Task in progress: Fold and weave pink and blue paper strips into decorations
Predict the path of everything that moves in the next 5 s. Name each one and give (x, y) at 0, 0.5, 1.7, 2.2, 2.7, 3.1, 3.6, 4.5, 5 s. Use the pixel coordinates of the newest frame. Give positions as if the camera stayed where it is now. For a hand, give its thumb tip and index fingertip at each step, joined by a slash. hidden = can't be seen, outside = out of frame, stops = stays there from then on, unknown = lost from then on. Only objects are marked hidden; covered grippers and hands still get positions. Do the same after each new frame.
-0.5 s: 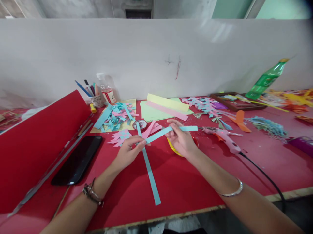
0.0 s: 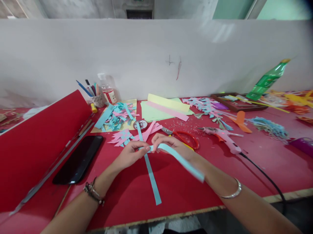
light blue paper strip: (171, 151) (150, 142) (150, 148) (154, 143) (151, 138) (150, 148) stops
left hand: (150, 147)/(149, 154) (141, 138)/(143, 152) (150, 149)/(149, 149) (149, 148)/(148, 156) (144, 140)/(142, 147) (152, 151)/(151, 155) (148, 144)/(145, 149) (149, 146)/(149, 140) (150, 146)/(150, 140)
right hand: (160, 148)/(156, 152) (160, 138)/(164, 142) (157, 143)/(159, 145) (161, 136)/(162, 140) (162, 133)/(165, 138) (154, 152)/(154, 153) (155, 147)/(160, 150) (155, 145)/(160, 151) (154, 148)/(157, 151)

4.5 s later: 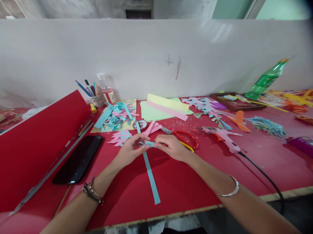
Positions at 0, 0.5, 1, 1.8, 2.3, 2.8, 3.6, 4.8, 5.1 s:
light blue paper strip: (151, 144) (151, 146) (154, 144) (154, 143) (153, 143) (153, 138) (147, 129) (164, 130) (162, 130)
left hand: (149, 146)/(149, 140) (149, 145)/(150, 139) (148, 144)/(148, 146) (147, 142)/(147, 145) (147, 141)/(148, 143) (136, 134)/(137, 137) (129, 130)/(129, 131) (140, 146)/(147, 144) (141, 148)/(143, 147)
right hand: (155, 145)/(159, 150) (153, 148)/(157, 151) (154, 146)/(153, 142) (154, 145)/(155, 147) (154, 145)/(156, 147) (156, 142)/(157, 142) (166, 128)/(165, 130) (177, 119)/(177, 126) (173, 124)/(173, 125)

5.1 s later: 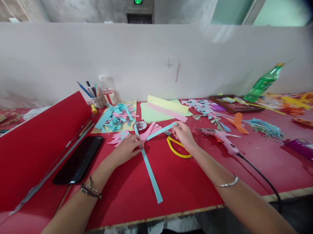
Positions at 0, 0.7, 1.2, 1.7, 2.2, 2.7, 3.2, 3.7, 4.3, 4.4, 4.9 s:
light blue paper strip: (148, 165) (150, 165) (151, 161) (151, 141) (153, 147) (149, 142) (151, 147) stops
left hand: (141, 149)/(143, 148) (139, 145)/(142, 141) (141, 145)/(143, 141) (150, 149)/(148, 143) (149, 150)/(147, 151) (144, 144)/(141, 145) (145, 145)/(142, 151) (144, 144)/(142, 150) (147, 146)/(145, 148) (147, 146)/(146, 148) (145, 143)/(146, 144)
right hand: (173, 126)/(173, 126) (152, 173)/(141, 147) (150, 158)/(147, 159) (157, 138)/(164, 138) (154, 147)/(149, 140) (154, 145)/(160, 148) (152, 153)/(149, 147) (154, 150)/(151, 150) (154, 146)/(163, 150) (154, 146)/(162, 150) (154, 147)/(158, 151)

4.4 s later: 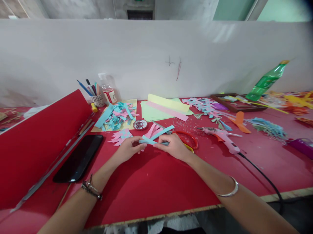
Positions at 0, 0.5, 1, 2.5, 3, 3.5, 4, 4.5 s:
left hand: (147, 144)/(146, 147) (145, 142)/(146, 143) (146, 143)/(144, 149) (149, 143)/(148, 146) (149, 143)/(148, 144) (147, 140)/(147, 146) (143, 137)/(143, 143) (139, 134)/(139, 139)
right hand: (154, 145)/(162, 149) (154, 146)/(158, 150) (153, 149)/(152, 147) (152, 151)/(150, 146) (153, 147)/(148, 138) (152, 149)/(150, 150) (153, 147)/(149, 146) (156, 144)/(154, 144)

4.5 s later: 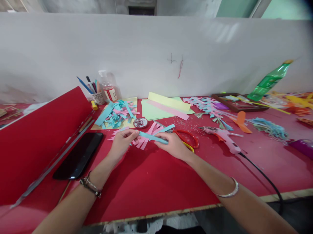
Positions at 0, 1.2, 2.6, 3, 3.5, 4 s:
light blue paper strip: (153, 138) (151, 127) (150, 141) (150, 142) (152, 131) (151, 128)
left hand: (139, 132)/(139, 138) (133, 130)/(134, 134) (148, 141)/(147, 146) (148, 142)/(147, 147) (138, 132)/(137, 138) (135, 130)/(135, 136)
right hand: (156, 142)/(154, 142) (170, 123)/(168, 127) (154, 142)/(152, 144) (153, 143)/(153, 146) (164, 130)/(166, 135) (169, 124)/(170, 128)

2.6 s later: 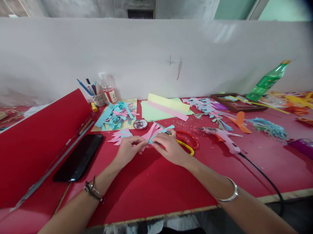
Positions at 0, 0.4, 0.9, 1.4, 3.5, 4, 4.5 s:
light blue paper strip: (150, 142) (150, 144) (152, 133) (150, 129) (142, 135) stops
left hand: (148, 142)/(147, 147) (148, 143)/(147, 148) (138, 134)/(137, 139) (135, 131)/(134, 137) (68, 154)/(75, 153) (72, 147)/(76, 146) (72, 151)/(73, 151)
right hand: (154, 143)/(152, 145) (152, 144)/(153, 148) (164, 131)/(165, 136) (169, 125)/(169, 129) (165, 135)/(164, 140) (164, 136)/(164, 141) (163, 137)/(165, 141)

